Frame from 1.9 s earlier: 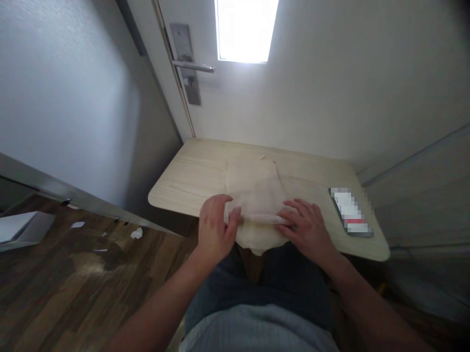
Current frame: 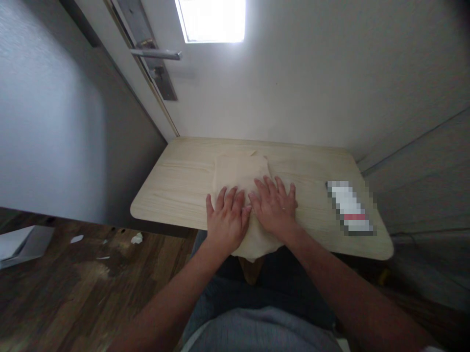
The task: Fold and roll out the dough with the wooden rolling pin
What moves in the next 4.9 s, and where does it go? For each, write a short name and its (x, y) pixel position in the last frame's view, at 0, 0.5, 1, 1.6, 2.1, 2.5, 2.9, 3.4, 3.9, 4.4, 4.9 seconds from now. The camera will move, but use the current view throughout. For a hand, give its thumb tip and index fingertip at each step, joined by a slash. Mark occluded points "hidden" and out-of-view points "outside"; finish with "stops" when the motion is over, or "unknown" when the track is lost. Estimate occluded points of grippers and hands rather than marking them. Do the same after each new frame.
wooden rolling pin: (249, 204) (247, 193) (250, 205) (252, 196) (249, 184) (251, 192) (255, 207) (253, 186) (251, 175) (252, 184) (251, 197)
left hand: (249, 208)/(245, 192) (239, 178)/(239, 169) (244, 204)/(243, 189) (243, 187)/(239, 175) (238, 164)/(236, 161) (243, 187)/(239, 176) (245, 211)/(238, 191) (243, 173)/(238, 162) (241, 155)/(236, 148) (245, 175)/(240, 165) (244, 203)/(237, 186)
right hand: (253, 195)/(256, 181) (247, 168)/(252, 158) (257, 193)/(261, 179) (258, 181)/(264, 170) (254, 157)/(261, 153) (260, 181)/(267, 173) (266, 206)/(275, 190) (259, 170)/(267, 161) (254, 152)/(264, 148) (258, 170)/(267, 162) (259, 195)/(266, 182)

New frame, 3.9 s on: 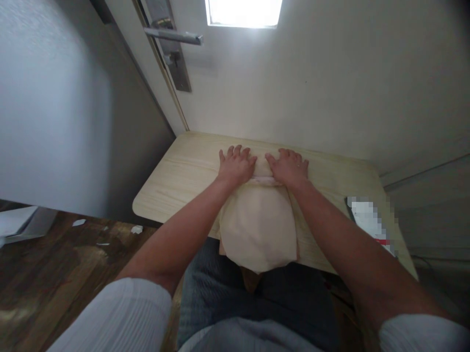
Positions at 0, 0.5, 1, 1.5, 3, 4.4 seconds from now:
wooden rolling pin: (263, 181) (265, 192) (263, 207) (258, 188) (258, 196) (255, 169)
left hand: (255, 158)/(250, 150) (259, 182)/(254, 170) (257, 213)/(249, 193) (252, 176)/(246, 164) (252, 188)/(247, 174) (251, 153)/(247, 146)
right hand: (269, 156)/(279, 153) (274, 178)/(284, 169) (273, 206)/(281, 192) (266, 173)/(275, 163) (268, 192)/(275, 179) (257, 152)/(265, 146)

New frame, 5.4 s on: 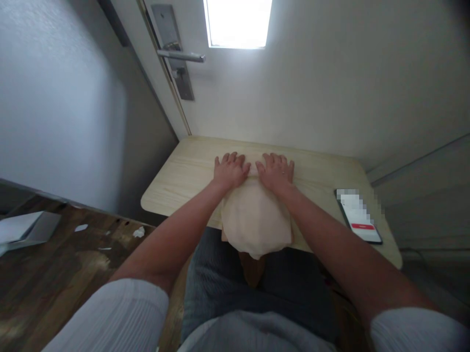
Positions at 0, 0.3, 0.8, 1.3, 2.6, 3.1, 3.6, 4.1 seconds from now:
wooden rolling pin: (253, 174) (253, 171) (252, 165) (251, 163) (253, 179) (251, 168) (251, 163) (250, 163)
left hand: (249, 164)/(245, 159) (248, 161)/(244, 155) (245, 150)/(244, 146) (243, 150)/(242, 149) (247, 175)/(240, 163) (246, 156)/(241, 150) (244, 150)/(243, 147) (245, 151)/(244, 148)
right hand: (260, 162)/(264, 155) (259, 159)/(264, 153) (256, 146)/(261, 146) (256, 142)/(262, 148) (259, 174)/(271, 163) (258, 158)/(264, 151) (258, 146)/(261, 146) (258, 144)/(262, 147)

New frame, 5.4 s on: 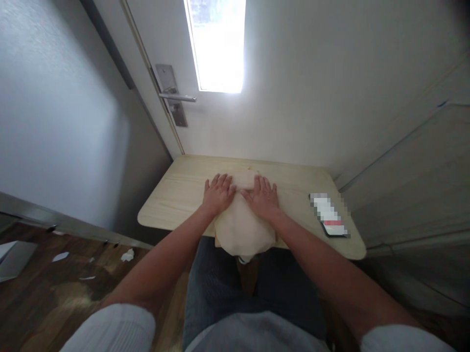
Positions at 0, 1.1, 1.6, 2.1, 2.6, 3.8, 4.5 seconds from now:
wooden rolling pin: (242, 189) (236, 169) (241, 181) (280, 170) stops
left hand: (235, 186)/(233, 177) (234, 165)/(233, 162) (237, 194)/(235, 182) (213, 180)/(207, 176) (221, 177)/(217, 177) (227, 176)/(223, 178) (226, 172)/(226, 176)
right hand: (243, 191)/(257, 176) (240, 166)/(246, 162) (246, 199)/(252, 186) (279, 183)/(282, 182) (274, 178)/(275, 174) (257, 176)/(260, 177) (256, 174)/(255, 174)

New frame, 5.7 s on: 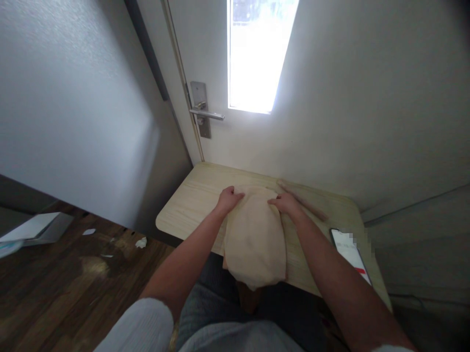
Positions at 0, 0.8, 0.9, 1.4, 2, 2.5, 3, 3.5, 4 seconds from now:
left hand: (243, 195)/(239, 197) (247, 196)/(243, 196) (246, 197)/(242, 196) (246, 192)/(247, 191) (243, 189)/(245, 190) (246, 199)/(243, 193) (246, 197)/(246, 191) (248, 208)/(247, 194) (241, 201)/(242, 193)
right hand: (269, 202)/(272, 204) (261, 198)/(264, 198) (260, 197)/(263, 196) (260, 192)/(258, 193) (263, 191)/(260, 193) (261, 198)/(263, 194) (265, 197)/(262, 195) (267, 208)/(263, 198) (268, 202)/(266, 199)

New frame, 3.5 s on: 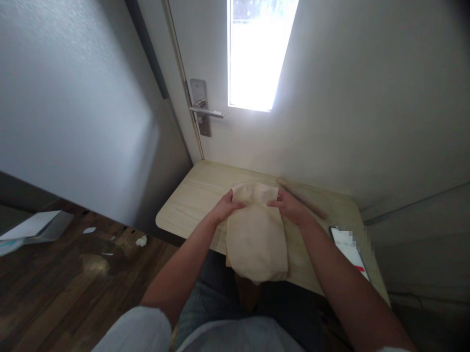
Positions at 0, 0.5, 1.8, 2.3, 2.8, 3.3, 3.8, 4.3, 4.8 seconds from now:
sheet of pale dough: (256, 232) (255, 233) (256, 235) stops
left hand: (248, 206)/(246, 193) (241, 199)/(242, 192) (237, 211)/(236, 210) (239, 206)/(239, 204) (242, 218)/(244, 211) (237, 247)/(239, 240) (234, 248)/(234, 246) (234, 211)/(228, 211) (247, 202)/(246, 204)
right hand: (266, 206)/(263, 196) (268, 200)/(266, 197) (270, 215)/(271, 214) (270, 211)/(269, 209) (276, 229)/(268, 226) (285, 255)/(278, 250) (283, 246)/(281, 251) (269, 211)/(276, 206) (260, 201)/(258, 195)

